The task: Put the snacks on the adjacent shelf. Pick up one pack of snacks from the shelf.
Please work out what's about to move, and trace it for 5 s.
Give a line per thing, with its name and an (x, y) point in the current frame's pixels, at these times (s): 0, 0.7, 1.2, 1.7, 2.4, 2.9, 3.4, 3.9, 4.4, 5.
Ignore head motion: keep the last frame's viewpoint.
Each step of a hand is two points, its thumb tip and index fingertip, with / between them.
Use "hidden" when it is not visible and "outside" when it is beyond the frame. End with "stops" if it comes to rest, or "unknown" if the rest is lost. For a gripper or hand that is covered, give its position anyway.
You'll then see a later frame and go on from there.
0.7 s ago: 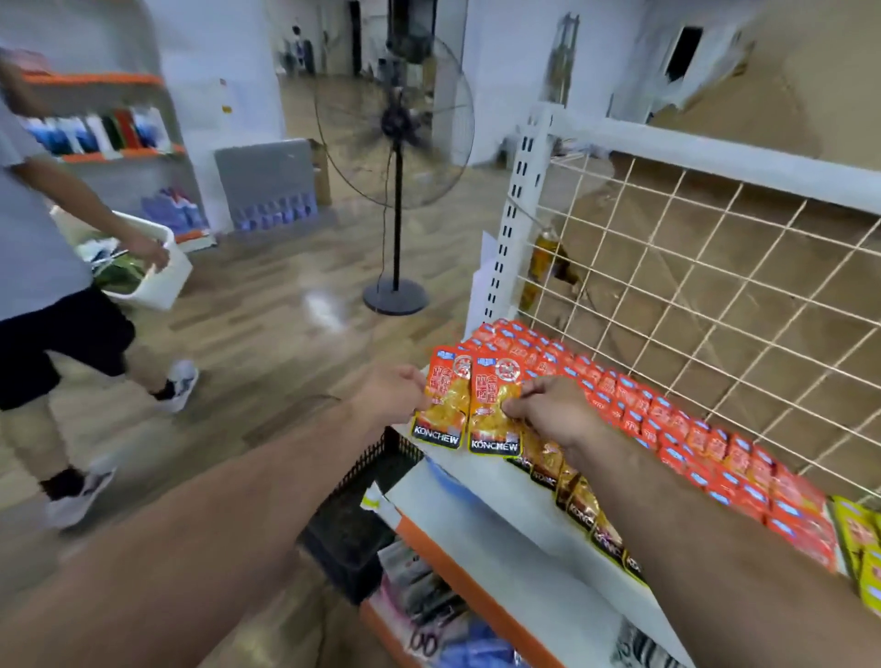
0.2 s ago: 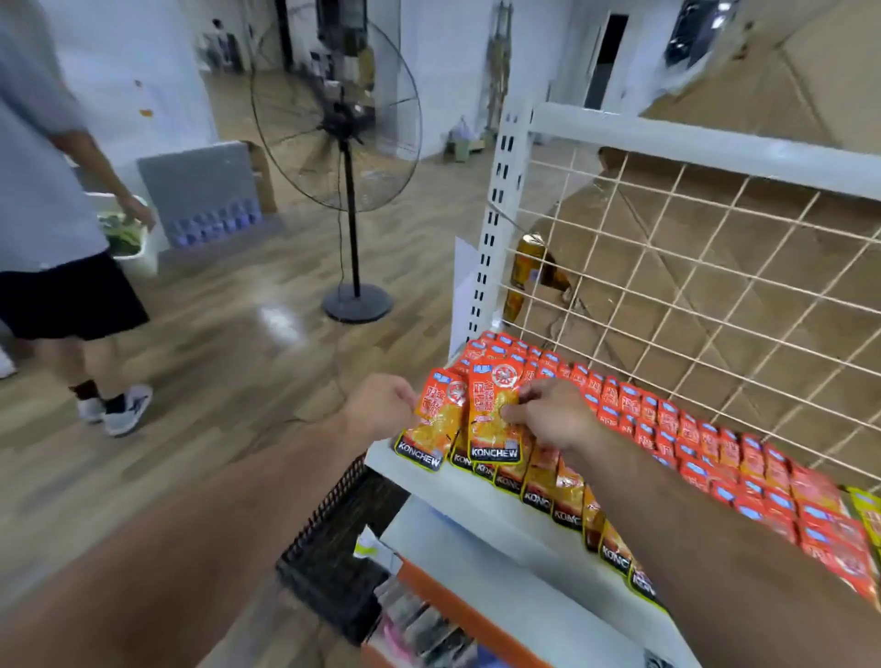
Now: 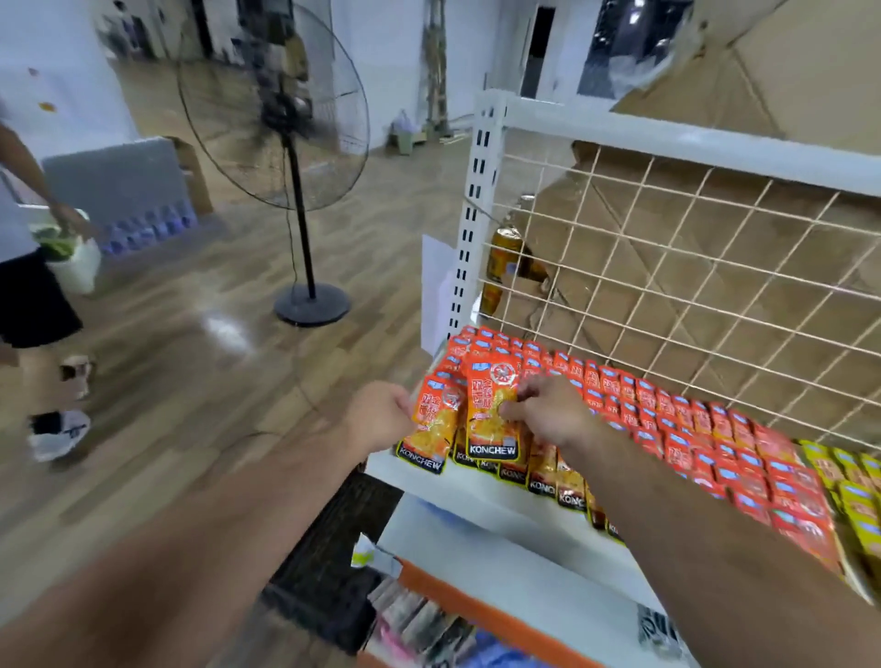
red-orange KONCHEW snack pack: (493, 410) (496, 438) (461, 435) (460, 435) (442, 422) stops
left hand: (410, 430)/(409, 426) (419, 411)/(407, 408) (400, 386)/(398, 372) (413, 397)/(416, 370) (619, 535)/(629, 478) outside outside outside outside outside
right hand: (499, 412)/(513, 410) (495, 444)/(510, 446) (467, 439)/(482, 447) (470, 436)/(483, 439) (630, 566)/(684, 517) outside outside outside outside outside

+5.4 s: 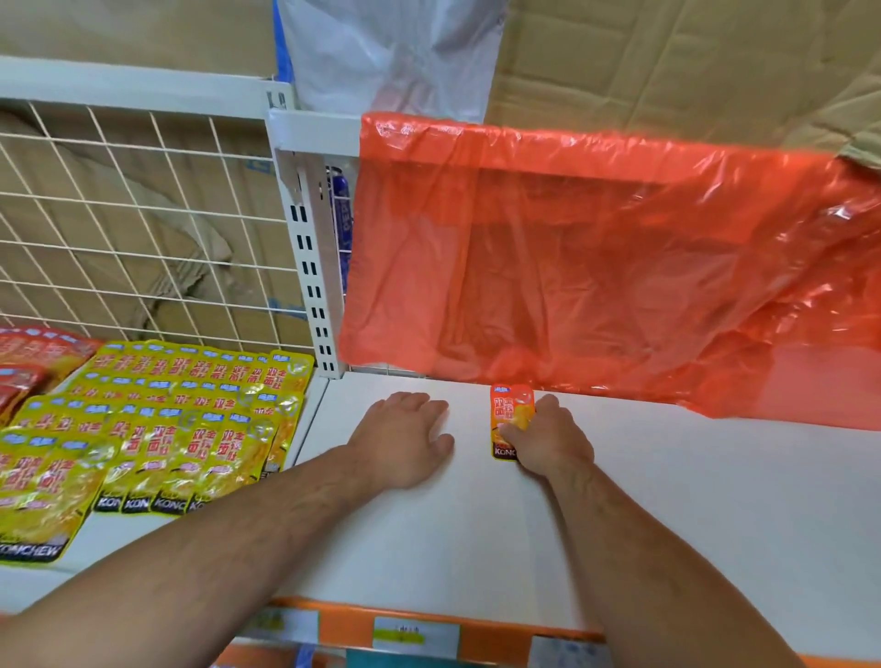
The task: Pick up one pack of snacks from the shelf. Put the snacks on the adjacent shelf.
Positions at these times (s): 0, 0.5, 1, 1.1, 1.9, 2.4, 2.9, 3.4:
red-orange KONCHEW snack pack: (512, 421) (469, 434) (313, 438) (242, 449) outside outside outside outside
left hand: (447, 433)/(442, 400) (419, 450)/(407, 430) (249, 464)/(261, 426) (179, 477)/(192, 430) outside outside outside outside
right hand: (501, 422)/(537, 410) (468, 445)/(493, 434) (328, 453)/(333, 446) (262, 460)/(271, 459) outside outside outside outside

